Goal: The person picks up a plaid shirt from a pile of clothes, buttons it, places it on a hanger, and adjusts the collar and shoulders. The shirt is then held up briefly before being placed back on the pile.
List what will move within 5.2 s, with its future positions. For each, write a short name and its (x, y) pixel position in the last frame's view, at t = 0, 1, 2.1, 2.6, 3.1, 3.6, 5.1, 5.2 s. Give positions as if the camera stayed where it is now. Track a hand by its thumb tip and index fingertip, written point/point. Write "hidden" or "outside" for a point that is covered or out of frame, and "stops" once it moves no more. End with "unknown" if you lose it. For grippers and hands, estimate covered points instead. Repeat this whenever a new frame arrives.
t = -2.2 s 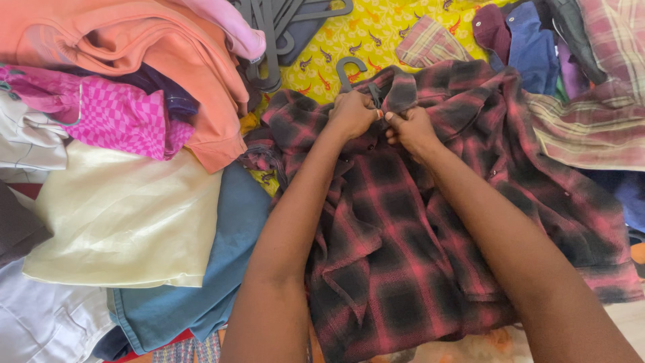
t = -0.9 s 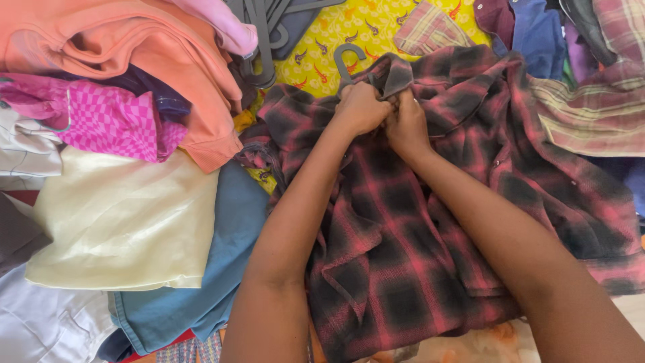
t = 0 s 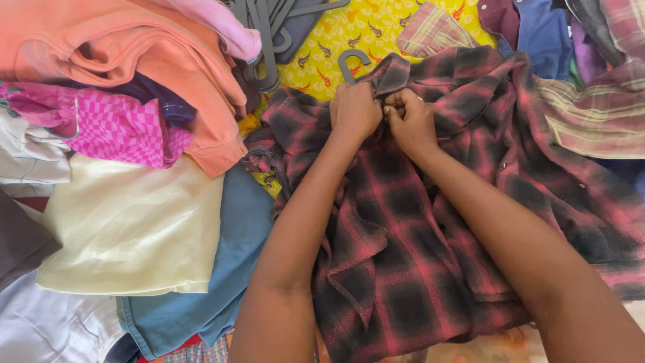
dark grey plastic hanger: (350, 75) (350, 75) (350, 75) (353, 81) (378, 30) (400, 28) (356, 48) (356, 48)
left hand: (378, 105)/(371, 98) (380, 107)/(374, 100) (405, 154)/(403, 134) (342, 123)/(337, 113) (338, 73)/(338, 61) (372, 116)/(363, 104) (374, 149)/(364, 149) (379, 178)/(363, 185)
right hand: (390, 108)/(391, 105) (391, 109)/(392, 101) (402, 113)/(404, 92) (408, 127)/(409, 98) (436, 82)/(452, 66) (473, 69)/(493, 41) (426, 160)/(431, 155) (410, 169)/(425, 153)

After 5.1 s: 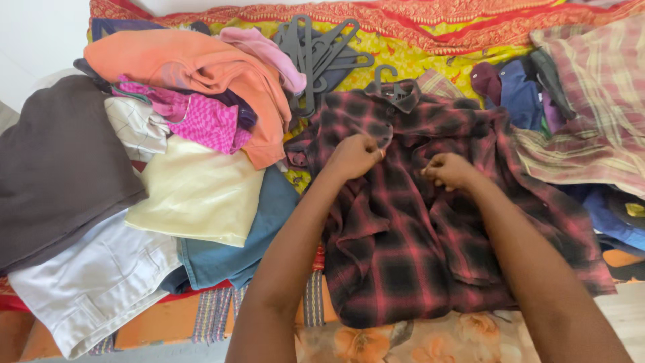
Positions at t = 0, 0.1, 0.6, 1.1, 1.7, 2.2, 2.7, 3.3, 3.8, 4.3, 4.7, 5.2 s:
red and black plaid shirt: (413, 197) (409, 196) (407, 193) (401, 192) (406, 204) (405, 204) (402, 204) (403, 205) (402, 206) (402, 202) (403, 199) (398, 204)
left hand: (382, 154)/(374, 156) (384, 177)/(371, 184) (370, 187)/(367, 179) (371, 166)/(371, 163) (385, 149)/(380, 147) (385, 140)/(387, 134) (383, 133)/(379, 134) (382, 137)/(382, 136) (383, 134)/(384, 135) (391, 131)/(383, 133) (382, 120)/(375, 105) (368, 118)/(363, 101)
right hand: (424, 174)/(430, 172) (410, 180)/(424, 168) (440, 154)/(435, 148) (396, 157)/(399, 154) (399, 164)/(399, 147) (387, 139)/(405, 137) (401, 136)/(403, 135) (392, 134)/(391, 139) (394, 134)/(391, 136) (387, 138)/(389, 137) (394, 122)/(394, 125) (376, 155)/(390, 143)

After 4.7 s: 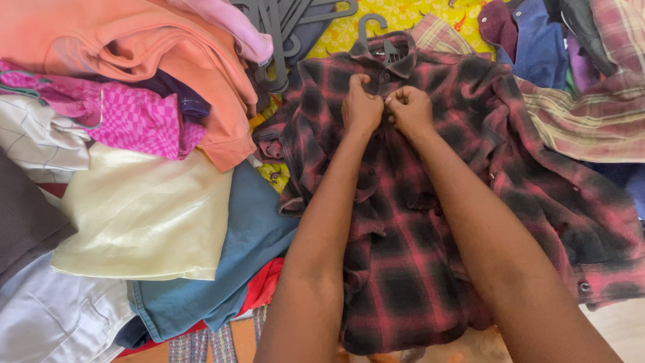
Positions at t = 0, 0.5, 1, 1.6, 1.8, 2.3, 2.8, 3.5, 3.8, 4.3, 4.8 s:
red and black plaid shirt: (403, 190) (398, 197) (395, 198) (398, 189) (397, 196) (398, 194) (397, 195) (400, 187) (398, 193) (392, 197) (394, 196)
left hand: (375, 95)/(365, 77) (357, 94)/(351, 71) (359, 136)/(359, 133) (361, 137)/(359, 138) (362, 130)/(361, 130) (368, 127)/(371, 126) (370, 126)/(369, 122) (379, 124)/(377, 122) (368, 125)/(359, 108) (356, 151)/(354, 156) (370, 162)/(359, 159)
right hand: (389, 97)/(390, 101) (370, 141)/(387, 124) (385, 125)/(384, 119) (378, 141)/(376, 134) (378, 138)/(376, 131) (385, 134)/(378, 131) (387, 133)/(379, 131) (381, 134)/(382, 130) (379, 126)/(381, 130) (388, 141)/(397, 147) (383, 175)/(389, 161)

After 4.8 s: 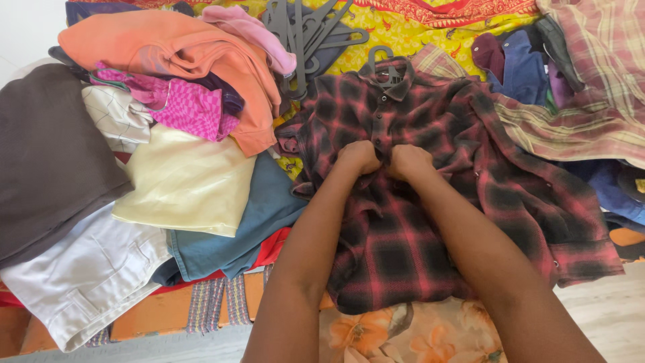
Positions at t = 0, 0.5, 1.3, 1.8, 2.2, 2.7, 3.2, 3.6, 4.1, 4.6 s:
red and black plaid shirt: (398, 190) (400, 190) (404, 177) (400, 183) stops
left hand: (379, 159)/(370, 157) (382, 144)/(381, 146) (380, 151)/(383, 150) (377, 154)/(378, 156) (381, 154)/(382, 158) (381, 152)/(384, 157) (381, 153)/(383, 153) (381, 154)/(378, 151) (382, 149)/(372, 131) (366, 174)/(368, 173)
right hand: (389, 171)/(396, 160) (391, 149)/(389, 150) (389, 147)/(387, 148) (383, 161)/(384, 163) (392, 160)/(393, 159) (394, 159)/(392, 158) (391, 155)/(389, 156) (389, 159)/(392, 161) (394, 151)/(393, 155) (390, 190)/(404, 180)

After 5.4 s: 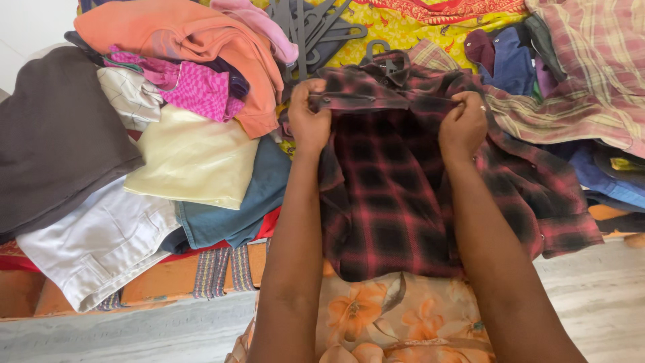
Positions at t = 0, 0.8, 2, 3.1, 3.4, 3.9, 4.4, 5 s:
left hand: (326, 103)/(322, 83) (383, 176)/(381, 172) (387, 152)/(386, 152) (393, 137)/(387, 119) (383, 130)/(378, 118) (362, 112)/(345, 96) (352, 151)/(350, 148) (353, 147)/(354, 143)
right hand: (461, 105)/(457, 100) (408, 150)/(409, 149) (398, 153)/(394, 154) (403, 138)/(405, 141) (395, 139)/(400, 139) (421, 136)/(418, 126) (397, 149)/(397, 142) (378, 153)/(379, 147)

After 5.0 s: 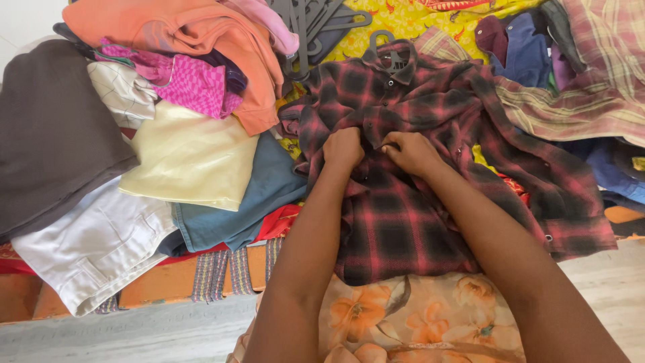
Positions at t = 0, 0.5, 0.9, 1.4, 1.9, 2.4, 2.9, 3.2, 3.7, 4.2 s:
left hand: (357, 143)/(358, 138) (383, 145)/(379, 143) (386, 140)/(385, 140) (386, 137)/(385, 136) (388, 134)/(387, 136) (387, 133)/(381, 121) (386, 149)/(383, 149) (384, 159)/(375, 153) (386, 140)/(389, 134) (398, 139)/(396, 132)
right hand: (384, 150)/(384, 144) (390, 145)/(392, 143) (394, 138)/(392, 141) (403, 139)/(395, 140) (391, 145)/(395, 143) (399, 135)/(398, 137) (401, 172)/(398, 163) (413, 160)/(416, 152) (408, 131)/(422, 138) (410, 130)/(412, 141)

